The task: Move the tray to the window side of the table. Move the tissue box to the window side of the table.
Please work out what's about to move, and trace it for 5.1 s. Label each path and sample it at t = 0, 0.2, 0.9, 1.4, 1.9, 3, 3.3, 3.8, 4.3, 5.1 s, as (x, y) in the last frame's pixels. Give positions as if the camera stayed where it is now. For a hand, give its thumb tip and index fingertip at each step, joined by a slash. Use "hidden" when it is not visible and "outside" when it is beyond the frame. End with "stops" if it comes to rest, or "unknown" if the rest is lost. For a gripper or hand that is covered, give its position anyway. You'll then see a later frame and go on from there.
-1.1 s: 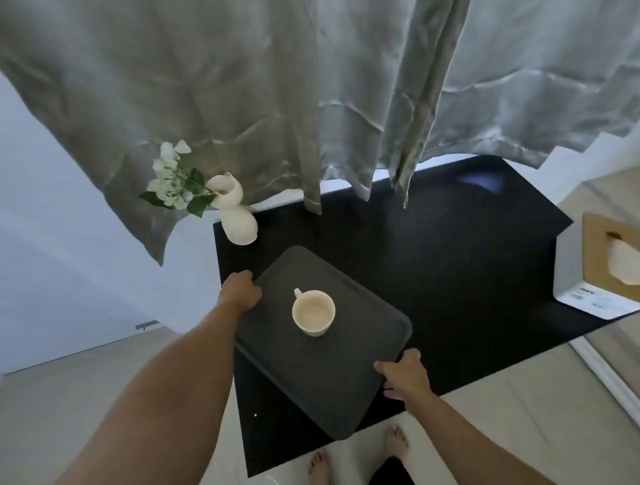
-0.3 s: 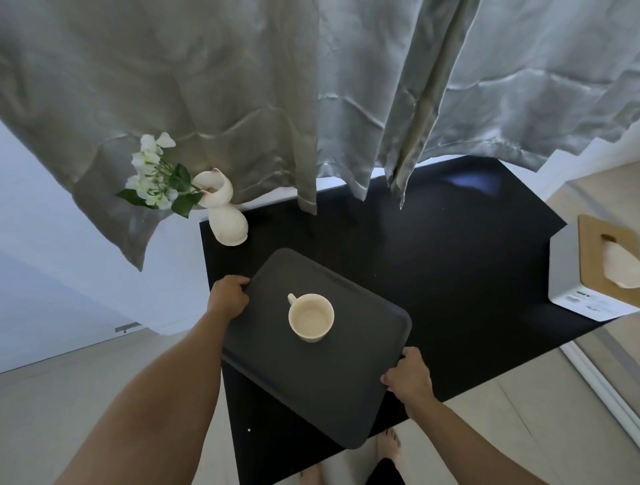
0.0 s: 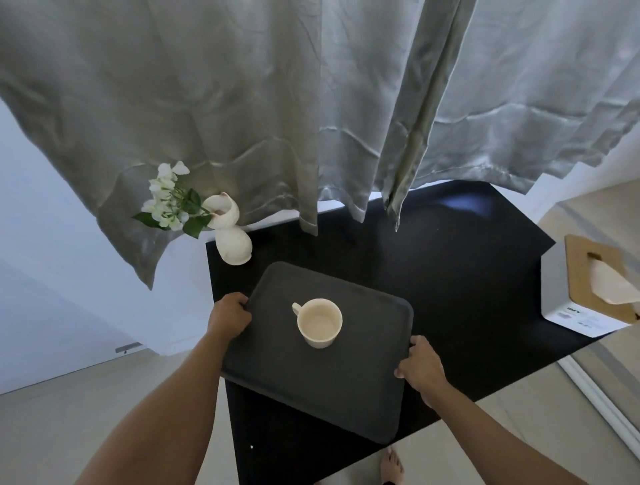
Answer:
dark gray tray: (319, 350) (326, 342) (347, 292) (344, 273) (339, 259) (333, 251) (332, 252) (333, 250) (328, 253) (328, 253)
cream cup: (320, 323) (326, 316) (341, 273) (339, 255) (333, 243) (327, 236) stops
left hand: (244, 317)/(253, 305) (246, 322)/(255, 308) (276, 309)/(274, 296) (277, 283)/(272, 270) (277, 270)/(271, 260) (274, 262)/(266, 253) (274, 262)/(269, 254) (277, 259)/(265, 254) (337, 251)/(329, 246) (540, 283)/(511, 268)
right hand: (398, 373)/(408, 340) (409, 354)/(412, 323) (418, 271)/(408, 252) (406, 254)/(395, 232) (395, 238)/(385, 219) (386, 232)/(382, 220) (386, 233)/(382, 220) (388, 236)/(385, 219) (435, 239)/(437, 212) (614, 245)/(615, 224)

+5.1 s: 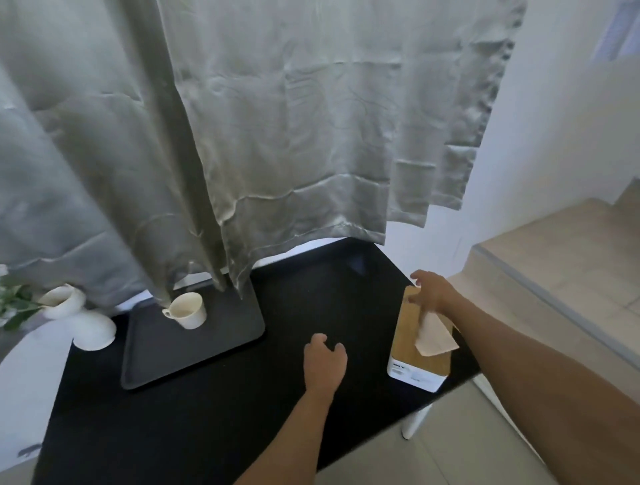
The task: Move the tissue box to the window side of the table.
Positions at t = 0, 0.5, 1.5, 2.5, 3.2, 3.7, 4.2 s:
white tissue box with wooden lid: (422, 338) (424, 335) (422, 333) (315, 279) (290, 255) stops
left hand: (339, 344)/(322, 330) (397, 349)/(372, 346) (415, 361)/(385, 358) (287, 279)/(278, 273) (263, 251)/(258, 250) (260, 251)/(255, 250) (257, 253)/(255, 253)
right hand: (405, 298)/(411, 277) (422, 290)/(429, 276) (424, 292)/(413, 285) (343, 265)/(338, 253) (314, 241)/(311, 234) stops

